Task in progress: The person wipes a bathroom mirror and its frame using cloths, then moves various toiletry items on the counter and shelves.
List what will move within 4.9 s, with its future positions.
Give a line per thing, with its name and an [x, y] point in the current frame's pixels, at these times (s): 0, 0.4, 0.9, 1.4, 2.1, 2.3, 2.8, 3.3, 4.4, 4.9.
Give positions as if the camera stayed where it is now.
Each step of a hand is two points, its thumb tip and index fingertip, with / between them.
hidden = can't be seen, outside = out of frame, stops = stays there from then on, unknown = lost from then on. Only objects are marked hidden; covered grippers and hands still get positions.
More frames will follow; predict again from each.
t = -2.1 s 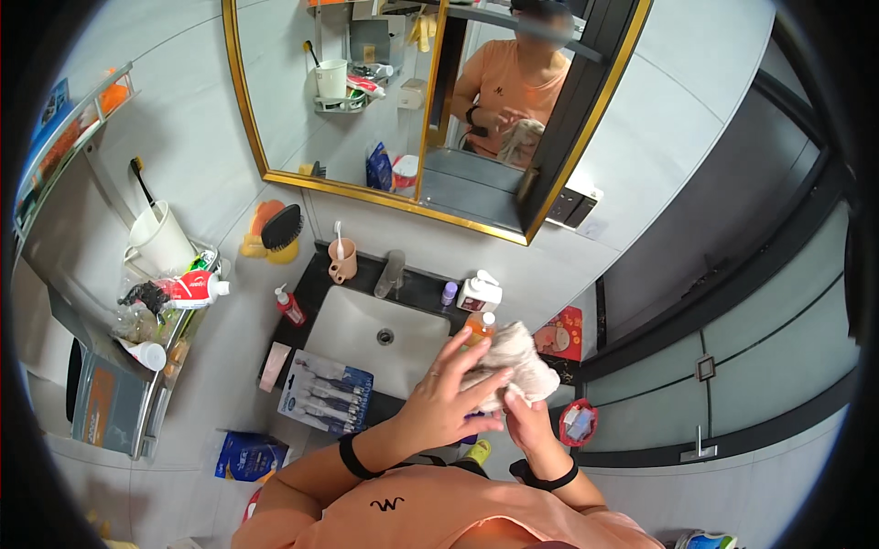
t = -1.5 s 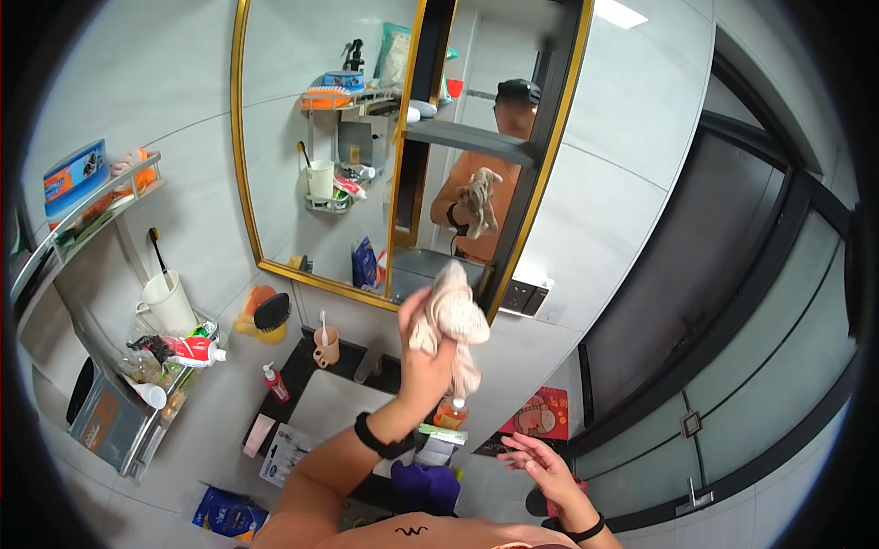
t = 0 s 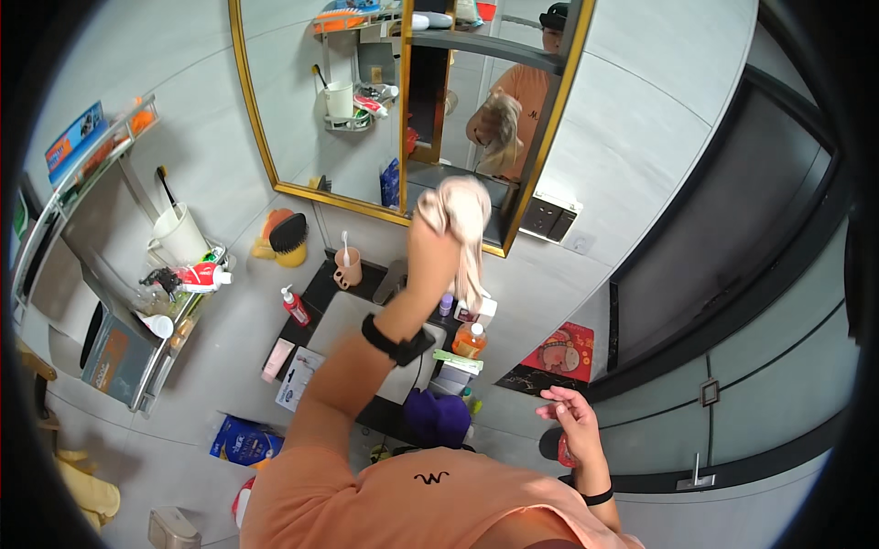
beige cleaning cloth: [463, 225] [468, 264] [475, 235] [478, 235] [490, 375] [492, 382] [508, 378] [497, 375] [489, 415] [537, 366]
small gold cosmetic tube: hidden hidden hidden hidden [520, 347] [539, 356] [541, 382] [542, 383] [540, 378] [557, 379]
left hand: [468, 208]/[454, 185] [489, 210]/[506, 183] [503, 205]/[510, 184] [506, 210]/[515, 185] [488, 348]/[515, 321] [484, 357]/[500, 320] [516, 354]/[526, 341] [494, 353]/[501, 331] [517, 379]/[527, 350] [532, 379]/[531, 353]
right hand: [558, 402]/[553, 385] [544, 394]/[539, 376] [545, 397]/[539, 385] [516, 377]/[507, 366] [532, 354]/[526, 336] [549, 360]/[537, 344] [540, 393]/[535, 374] [536, 384]/[546, 369] [546, 378]/[533, 369] [534, 383]/[521, 379]

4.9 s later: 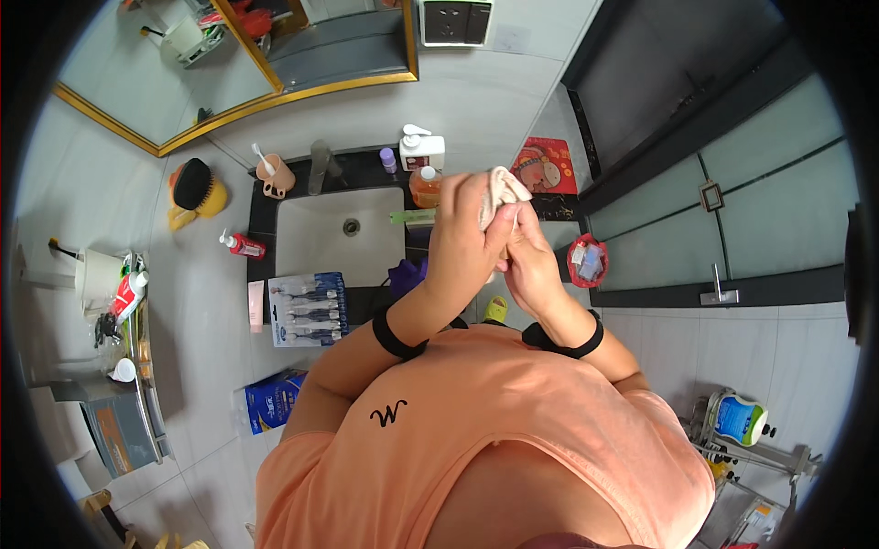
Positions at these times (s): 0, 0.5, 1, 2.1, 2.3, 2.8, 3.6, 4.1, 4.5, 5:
beige cleaning cloth: [503, 192] [512, 201] [386, 78] outside outside outside [298, 49] [371, 37] [336, 24] outside
small gold cosmetic tube: [536, 200] [555, 196] [573, 193] [597, 197] [585, 193] [572, 195] [597, 219] [571, 212] [566, 205] [560, 200]
left hand: [503, 209]/[488, 177] [507, 230]/[512, 197] [346, 58]/[319, 49] outside outside outside [351, 21]/[329, 14] [338, 13]/[320, 5] [366, 10]/[332, 3] outside
right hand: [508, 213]/[491, 213] [517, 201]/[513, 194] [593, 179]/[568, 177] [610, 188]/[591, 186] [595, 182]/[575, 182] [583, 181]/[561, 185] [607, 207]/[585, 208] [581, 196]/[559, 197] [576, 191]/[556, 193] [570, 185]/[547, 189]

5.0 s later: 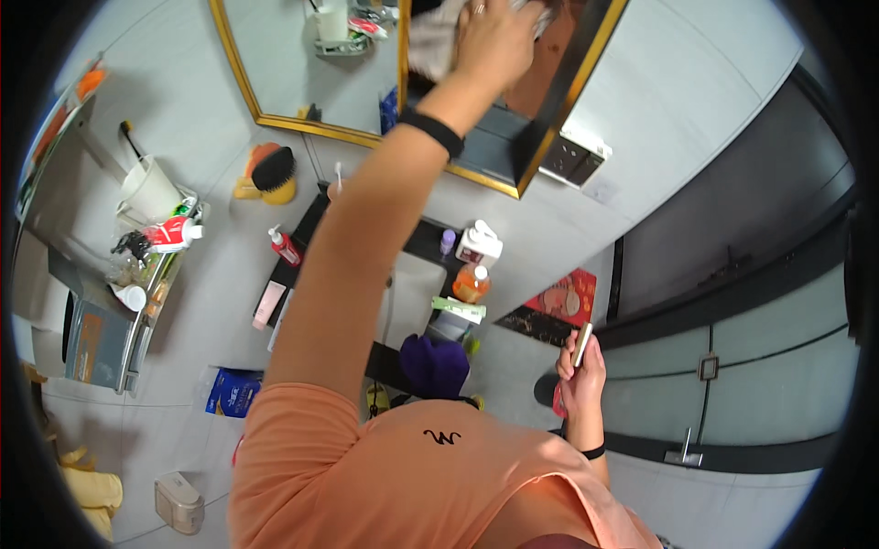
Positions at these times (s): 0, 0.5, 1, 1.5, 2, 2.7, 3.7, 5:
beige cleaning cloth: [439, 38] [444, 134] [460, 140] [492, 194] [471, 189] [442, 182] [311, 140] [321, 141]
small gold cosmetic tube: [581, 344] [564, 344] [555, 348] [553, 350] [546, 346] [552, 350] [542, 341] [517, 323]
left hand: [525, 35]/[528, 2] [485, 147]/[474, 142] [507, 164]/[506, 163] [506, 205]/[518, 184] [481, 204]/[491, 188] [439, 192]/[450, 178] [285, 119]/[263, 113] [291, 121]/[275, 110]
right hand: [595, 335]/[574, 331] [580, 335]/[560, 333] [568, 338]/[547, 338] [569, 338]/[546, 339] [562, 335]/[539, 335] [566, 338]/[543, 338] [556, 330]/[535, 330] [528, 311]/[506, 314]

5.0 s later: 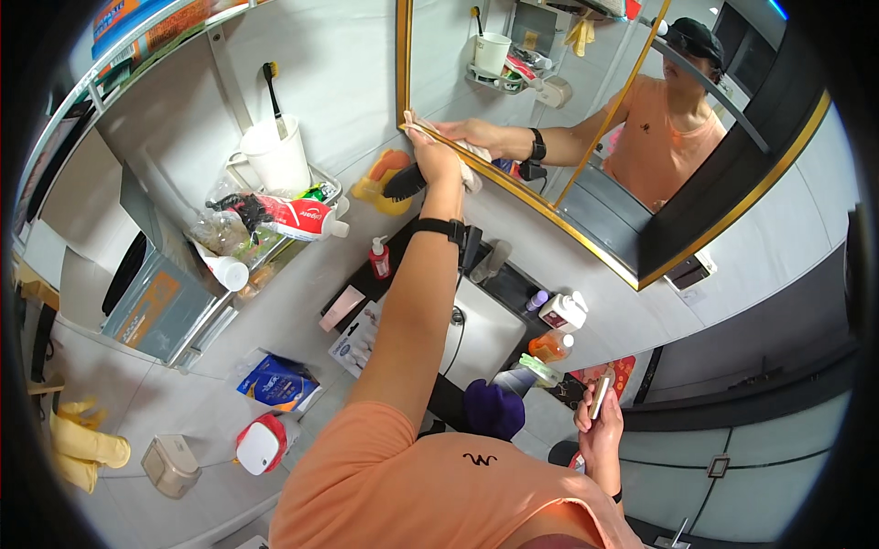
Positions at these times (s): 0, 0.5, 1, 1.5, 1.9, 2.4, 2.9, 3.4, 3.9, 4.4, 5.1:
beige cleaning cloth: [459, 165] [470, 175] [478, 184] [463, 168] [477, 183] [477, 182] [475, 183] [475, 186] [468, 188] [547, 238] [587, 288]
small gold cosmetic tube: [600, 397] [601, 401] [601, 400] [601, 392] [604, 395] [598, 386] [591, 384] [587, 389] [595, 398] [600, 411] [615, 433]
left hand: [435, 134]/[419, 115] [440, 134]/[423, 115] [436, 129]/[425, 115] [408, 122]/[409, 110] [410, 121]/[405, 107] [429, 125]/[426, 112] [427, 129]/[430, 116] [433, 129]/[418, 115] [421, 122]/[427, 111] [530, 207]/[516, 179] [585, 262]/[601, 241]
right hand: [613, 388]/[593, 386] [617, 394]/[596, 390] [617, 389]/[596, 385] [616, 383]/[593, 380] [615, 381]/[592, 377] [614, 377]/[591, 373] [606, 375]/[586, 371] [604, 377]/[582, 375] [614, 389]/[591, 385] [617, 402]/[594, 397] [632, 426]/[613, 419]

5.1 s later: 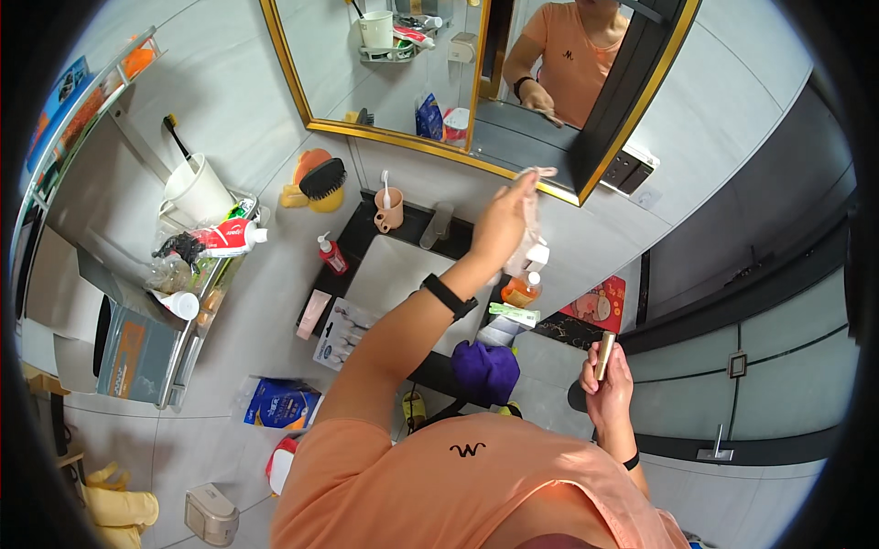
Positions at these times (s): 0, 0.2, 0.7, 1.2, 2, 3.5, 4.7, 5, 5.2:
beige cleaning cloth: [527, 220] [500, 225] [484, 211] [494, 198] [578, 257] hidden hidden hidden hidden
purple cloth: [485, 372] [485, 372] [485, 372] [485, 372] [485, 372] [518, 376] [549, 114] [527, 78] [527, 59]
small gold cosmetic tube: [604, 355] [603, 353] [594, 342] [591, 340] [603, 350] [618, 361] [633, 343] [648, 346] [652, 354]
left hand: [517, 195]/[527, 170] [478, 183]/[476, 155] [461, 179]/[450, 153] [487, 191]/[493, 165] [545, 249]/[578, 236] [504, 359]/[504, 346] [571, 114]/[552, 84] [542, 38]/[514, 27] [579, 44]/[566, 39]
right hand: [620, 344]/[597, 342] [620, 342]/[596, 340] [611, 330]/[588, 331] [607, 327]/[584, 328] [617, 337]/[599, 337] [632, 352]/[613, 348] [648, 333]/[630, 333] [663, 338]/[646, 336] [666, 346]/[649, 343]

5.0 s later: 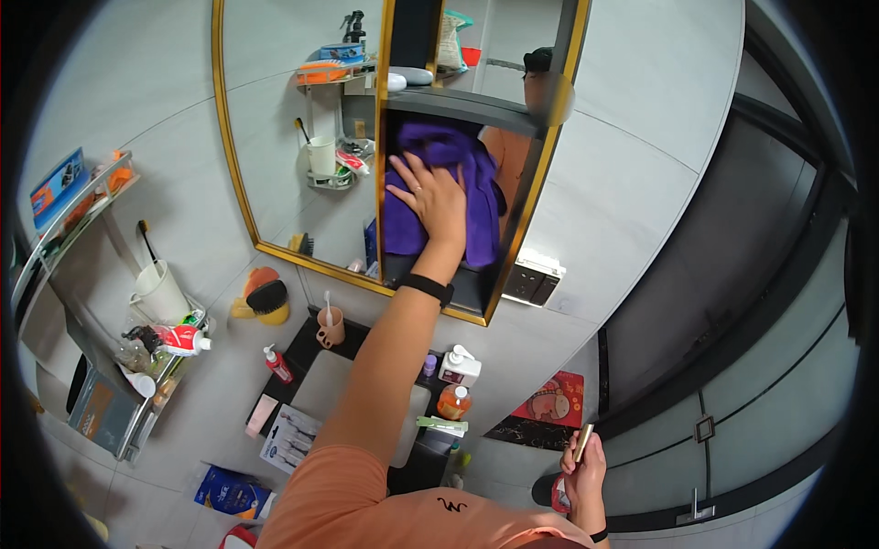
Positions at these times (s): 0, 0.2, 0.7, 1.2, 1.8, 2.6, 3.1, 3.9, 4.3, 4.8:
purple cloth: [442, 206] [442, 188] [452, 246] [452, 228] [431, 215] [433, 261] [435, 288] [417, 298] [393, 296] [416, 315]
small gold cosmetic tube: [582, 442] [588, 448] [565, 433] [572, 439] [585, 443] [569, 432] [563, 439] [565, 446] [576, 457] [563, 453]
left hand: [456, 164]/[432, 157] [490, 165]/[480, 161] [469, 255]/[474, 244] [447, 184]/[427, 172] [483, 154]/[466, 133] [453, 248]/[450, 246] [474, 292]/[478, 290] [475, 245]/[471, 235] [452, 270]/[443, 265] [464, 300]/[471, 293]
right hand: [597, 432]/[579, 433] [603, 438]/[584, 438] [579, 422]/[559, 423] [585, 428]/[566, 429] [596, 432]/[579, 433] [582, 419]/[563, 420] [574, 428]/[555, 428] [578, 434]/[557, 436] [591, 448]/[571, 447] [579, 442]/[558, 442]

